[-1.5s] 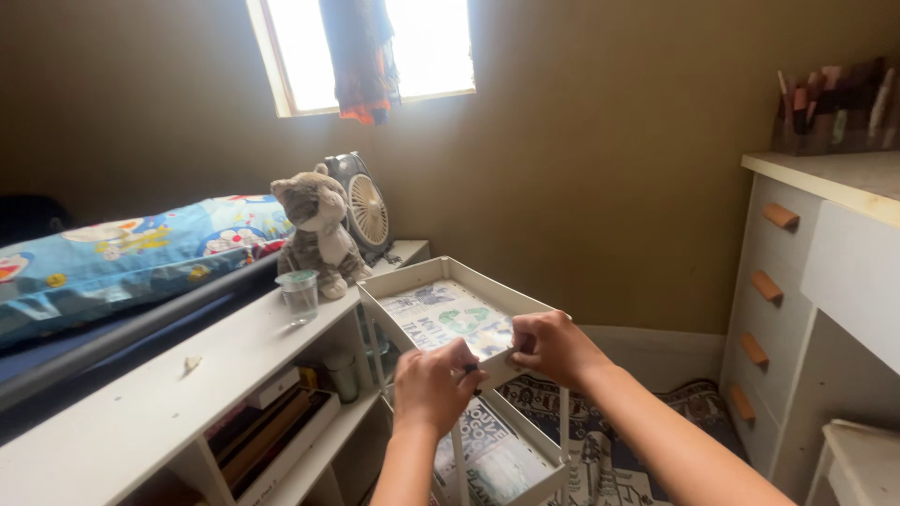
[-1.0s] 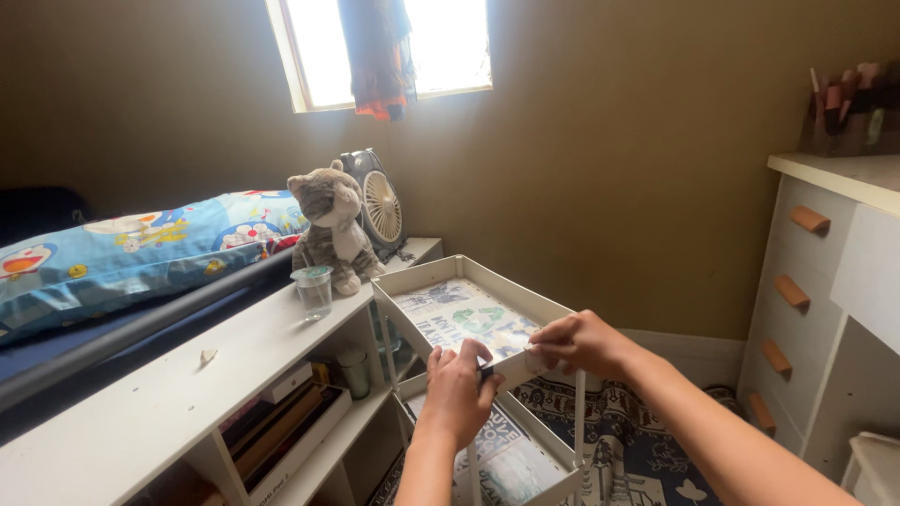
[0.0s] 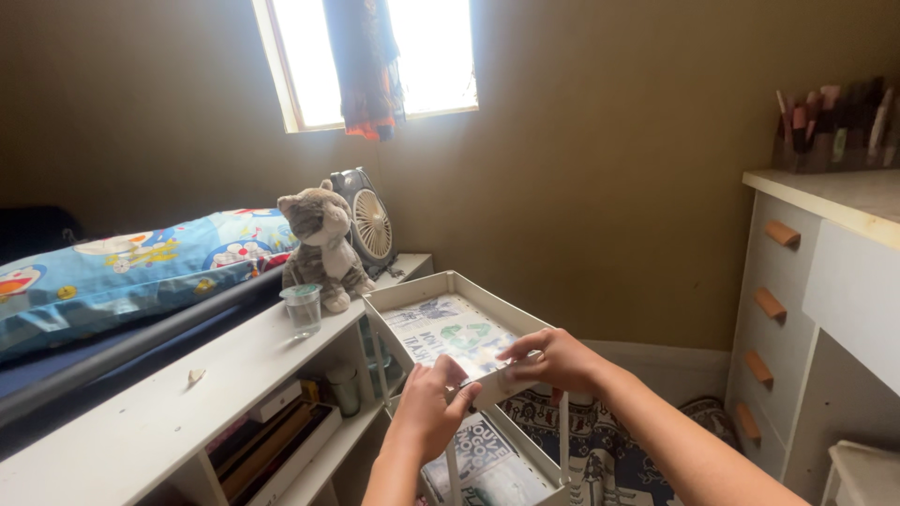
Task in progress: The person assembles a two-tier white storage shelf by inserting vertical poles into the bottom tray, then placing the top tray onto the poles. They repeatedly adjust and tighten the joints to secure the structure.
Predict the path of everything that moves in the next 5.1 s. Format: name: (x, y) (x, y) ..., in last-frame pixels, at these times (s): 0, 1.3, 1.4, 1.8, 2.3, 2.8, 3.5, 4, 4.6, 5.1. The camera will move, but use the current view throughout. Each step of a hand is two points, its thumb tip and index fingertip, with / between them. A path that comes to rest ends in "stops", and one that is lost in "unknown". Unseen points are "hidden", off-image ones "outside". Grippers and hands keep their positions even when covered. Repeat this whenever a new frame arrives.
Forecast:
white tiered storage cart: (467, 391) (467, 385) (468, 384) (515, 354) stops
small white plastic hook: (194, 377) (194, 377) (194, 377) (187, 375) (180, 372) hidden hidden (484, 292) (530, 327) (525, 342)
left hand: (476, 387)/(460, 379) (464, 398)/(448, 392) (449, 388)/(432, 369) (186, 361)/(169, 334) (189, 386)/(184, 361) (195, 388)/(202, 378) (290, 300)/(292, 299) (492, 295)/(480, 291) (529, 333)/(521, 329) (511, 351)/(523, 335)
right hand: (508, 370)/(501, 359) (505, 371)/(503, 364) (493, 351)/(492, 343) (290, 311)/(293, 302) (211, 381)/(194, 365) (223, 382)/(210, 384) (290, 322)/(295, 314) (495, 306)/(497, 285) (528, 335)/(526, 320) (532, 342)/(531, 332)

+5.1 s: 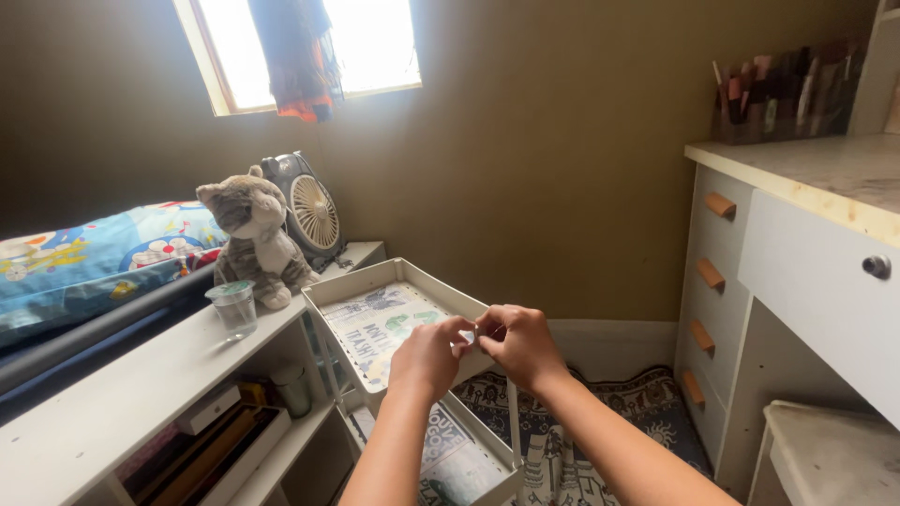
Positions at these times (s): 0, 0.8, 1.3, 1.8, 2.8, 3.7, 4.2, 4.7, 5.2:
white tiered storage cart: (415, 382) (404, 380) (404, 384) (405, 395) (408, 415) (398, 415) (404, 417) stops
left hand: (460, 345)/(471, 327) (460, 353)/(481, 336) (457, 358)/(475, 345) (454, 368)/(439, 370) (387, 393)/(377, 382) (378, 395)/(370, 386) (380, 394)/(372, 390) (382, 396)/(376, 391) (328, 432)/(355, 380)
right hand: (480, 334)/(479, 323) (484, 346)/(488, 340) (485, 351)/(490, 345) (483, 353)/(485, 341) (458, 367)/(474, 353) (401, 382)/(413, 383) (410, 377)/(420, 383) (415, 386)/(412, 367) (415, 390)/(404, 372)

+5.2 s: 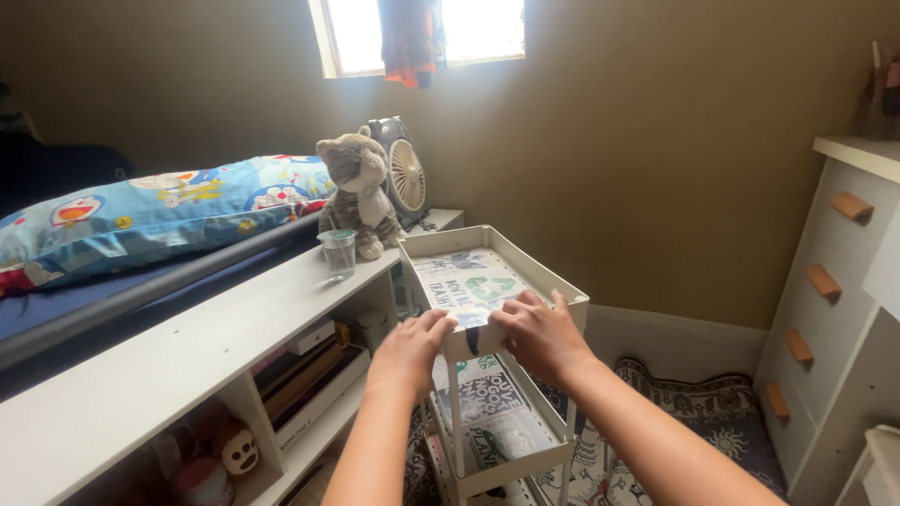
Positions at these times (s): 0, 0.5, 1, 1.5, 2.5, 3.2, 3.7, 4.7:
white tiered storage cart: (492, 363) (496, 355) (481, 353) (486, 355) (511, 349) (511, 351) (506, 363) (506, 363)
left hand: (424, 362)/(450, 322) (493, 323)/(504, 311) (563, 308)/(565, 295) (493, 316)/(507, 282) (416, 315)/(396, 289) (409, 328)/(395, 295) (424, 336)/(413, 295) (469, 402)/(447, 353)
right hand: (504, 340)/(495, 322) (557, 322)/(559, 312) (600, 283)/(575, 276) (573, 323)/(569, 297) (614, 282)/(601, 249) (638, 315)/(611, 251) (605, 339)/(583, 272) (566, 422)/(572, 343)

